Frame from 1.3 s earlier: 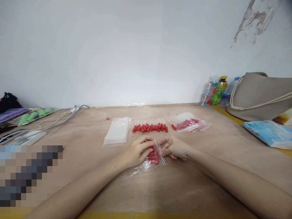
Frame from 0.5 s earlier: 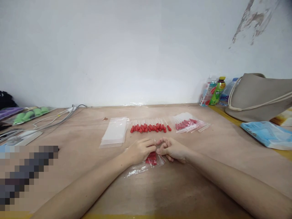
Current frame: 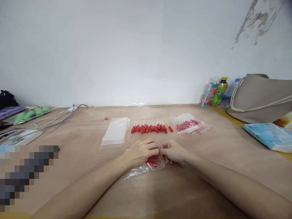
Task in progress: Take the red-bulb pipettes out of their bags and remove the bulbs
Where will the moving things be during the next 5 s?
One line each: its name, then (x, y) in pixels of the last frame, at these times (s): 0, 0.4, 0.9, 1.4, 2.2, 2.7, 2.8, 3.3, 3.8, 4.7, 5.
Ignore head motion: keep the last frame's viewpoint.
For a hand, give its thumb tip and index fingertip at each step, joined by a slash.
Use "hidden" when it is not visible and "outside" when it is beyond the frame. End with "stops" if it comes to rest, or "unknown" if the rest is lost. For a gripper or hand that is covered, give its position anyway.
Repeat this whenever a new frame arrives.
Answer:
clear zip bag: (146, 165) (147, 157) (150, 155) (149, 158) (148, 154) (149, 154) (149, 154) (149, 154) (148, 154) (148, 154) (150, 156)
bunch of red-bulb pipettes: hidden hidden hidden (154, 154) (161, 143) (183, 116) (178, 120) (173, 127) stops
bunch of red-bulb pipettes: hidden hidden hidden hidden (152, 157) (152, 157) (152, 157) (152, 157) (151, 155) (157, 152) (159, 149)
left hand: (157, 153)/(155, 155) (148, 144)/(155, 145) (150, 163)/(151, 146) (150, 163)/(152, 148) (149, 160)/(150, 146) (149, 159)/(150, 147) (149, 160)/(150, 147) (149, 160)/(150, 147) (148, 156)/(150, 147) (149, 160)/(151, 147) (150, 160)/(151, 147)
right hand: (160, 153)/(161, 156) (162, 153)/(161, 151) (157, 158)/(156, 153) (158, 169)/(155, 157) (165, 145)/(163, 139) (185, 119)/(181, 114) (182, 124)/(175, 119) (175, 133)/(171, 131) (157, 164)/(155, 156) (159, 159)/(156, 154) (162, 153)/(159, 148)

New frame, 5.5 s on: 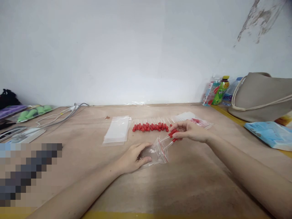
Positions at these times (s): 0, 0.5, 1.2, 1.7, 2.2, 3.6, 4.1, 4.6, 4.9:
clear zip bag: (151, 153) (152, 154) (154, 153) (151, 153) (146, 156) (111, 127) (113, 129) stops
clear zip bag: (187, 119) (187, 119) (187, 119) (187, 119) (187, 119) (164, 131) (151, 158) (148, 163) (148, 163)
bunch of red-bulb pipettes: (172, 135) (178, 119) (176, 125) (176, 125) (176, 125) hidden hidden hidden hidden
left hand: (151, 159)/(153, 145) (151, 159)/(158, 146) (152, 160)/(158, 145) (149, 160)/(152, 144) (141, 148)/(139, 143) (127, 133)/(129, 125) (151, 160)/(155, 146) (157, 153)/(164, 151) (155, 152)/(160, 152)
right hand: (174, 136)/(171, 133) (177, 121)/(174, 117) (173, 126)/(172, 123) (161, 157)/(160, 158) (161, 158)/(161, 153) (179, 119)/(181, 125) (158, 156)/(157, 145) (154, 158)/(162, 145) (155, 158)/(161, 146)

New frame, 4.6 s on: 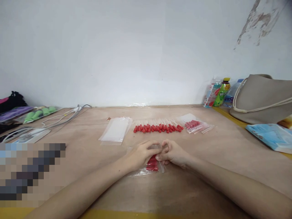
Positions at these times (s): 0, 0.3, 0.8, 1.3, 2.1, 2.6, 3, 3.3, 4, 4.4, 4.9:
clear zip bag: (148, 163) (148, 163) (147, 164) (148, 162) (150, 154) (149, 154) (150, 155) (150, 153) stops
bunch of red-bulb pipettes: hidden hidden hidden hidden hidden hidden (156, 150) (158, 146) (181, 127) (162, 117) (157, 124)
left hand: (158, 154)/(165, 152) (156, 153)/(161, 153) (155, 153)/(156, 156) (153, 155)/(158, 141) (152, 163)/(153, 145) (151, 163)/(152, 146) (151, 161)/(153, 147) (150, 160)/(151, 147) stops
right hand: (155, 158)/(163, 146) (156, 159)/(162, 147) (158, 153)/(159, 153) (162, 152)/(159, 151) (157, 154)/(153, 147) (157, 155)/(156, 151) (156, 155)/(156, 152) (159, 148)/(158, 148) (185, 124)/(183, 125) (163, 119)/(159, 118) (156, 128)/(153, 126)

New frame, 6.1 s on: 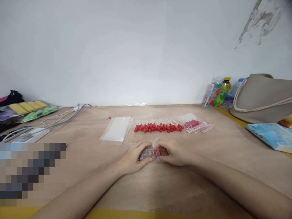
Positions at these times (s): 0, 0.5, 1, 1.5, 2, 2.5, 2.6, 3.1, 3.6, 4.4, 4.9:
clear zip bag: (150, 151) (152, 151) (151, 154) (151, 155) (150, 155) (143, 142) (129, 133) (119, 130) (117, 131) stops
clear zip bag: (191, 122) (191, 122) (191, 122) (191, 122) (191, 122) (190, 123) (191, 123) (195, 109) (153, 161) (149, 162) (149, 161)
bunch of red-bulb pipettes: (155, 153) (171, 131) (163, 118) (167, 125) (168, 126) hidden hidden hidden hidden hidden hidden
left hand: (151, 159)/(153, 145) (151, 165)/(155, 146) (151, 173)/(159, 153) unknown
right hand: (159, 158)/(158, 154) (174, 129)/(171, 128) (164, 119)/(159, 118) (167, 127)/(166, 129) (165, 160)/(159, 153) (196, 121)/(203, 123) (197, 121)/(201, 125) (209, 107)/(210, 110) (157, 144)/(159, 143) (157, 154)/(164, 142) (161, 152)/(162, 142)

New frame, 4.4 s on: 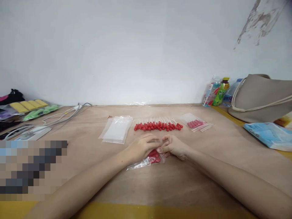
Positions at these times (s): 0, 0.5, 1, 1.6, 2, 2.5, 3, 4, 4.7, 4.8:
clear zip bag: (148, 158) (148, 158) (148, 155) (150, 151) (150, 149) (149, 151) (149, 151) (149, 150) stops
bunch of red-bulb pipettes: hidden hidden hidden hidden hidden hidden (153, 151) (154, 150) (180, 132) (187, 119)
left hand: (156, 148)/(161, 147) (157, 148)/(157, 152) (152, 143)/(156, 147) (152, 161)/(153, 140) (152, 158)/(154, 140) (151, 158)/(155, 143) (149, 157)/(153, 143) stops
right hand: (156, 152)/(162, 140) (160, 150)/(161, 141) (159, 148)/(161, 142) (160, 160)/(158, 154) (158, 157)/(155, 151) (158, 158)/(158, 149) (158, 155)/(159, 152) (160, 153)/(160, 151) (184, 132)/(184, 129) (189, 119)/(191, 118)

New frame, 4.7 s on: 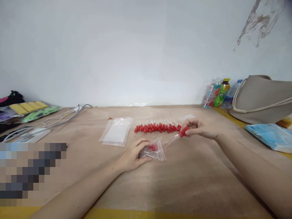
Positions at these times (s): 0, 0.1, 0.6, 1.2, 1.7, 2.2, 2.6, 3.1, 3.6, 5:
bunch of red-bulb pipettes: (181, 133) (188, 121) (179, 124) (179, 127) (181, 127) (181, 127) (181, 127) hidden hidden hidden
bunch of red-bulb pipettes: (152, 148) (152, 148) (151, 148) (152, 148) (152, 147) (153, 150) (156, 150) (176, 129) (178, 121) (180, 126)
left hand: (151, 160)/(153, 145) (151, 160)/(154, 144) (151, 159)/(153, 145) (151, 160)/(154, 145) (151, 159)/(153, 144) (150, 158)/(154, 143) (150, 158)/(154, 143) (148, 154)/(152, 146) (149, 156)/(154, 142) (143, 150)/(139, 150)
right hand: (186, 134)/(185, 131) (191, 121)/(192, 119) (179, 127)/(178, 126) (172, 128)/(173, 125) (160, 150)/(158, 150) (157, 154)/(158, 148) (158, 155)/(160, 151) (180, 125)/(178, 124) (181, 124)/(176, 122) (184, 121)/(183, 121)

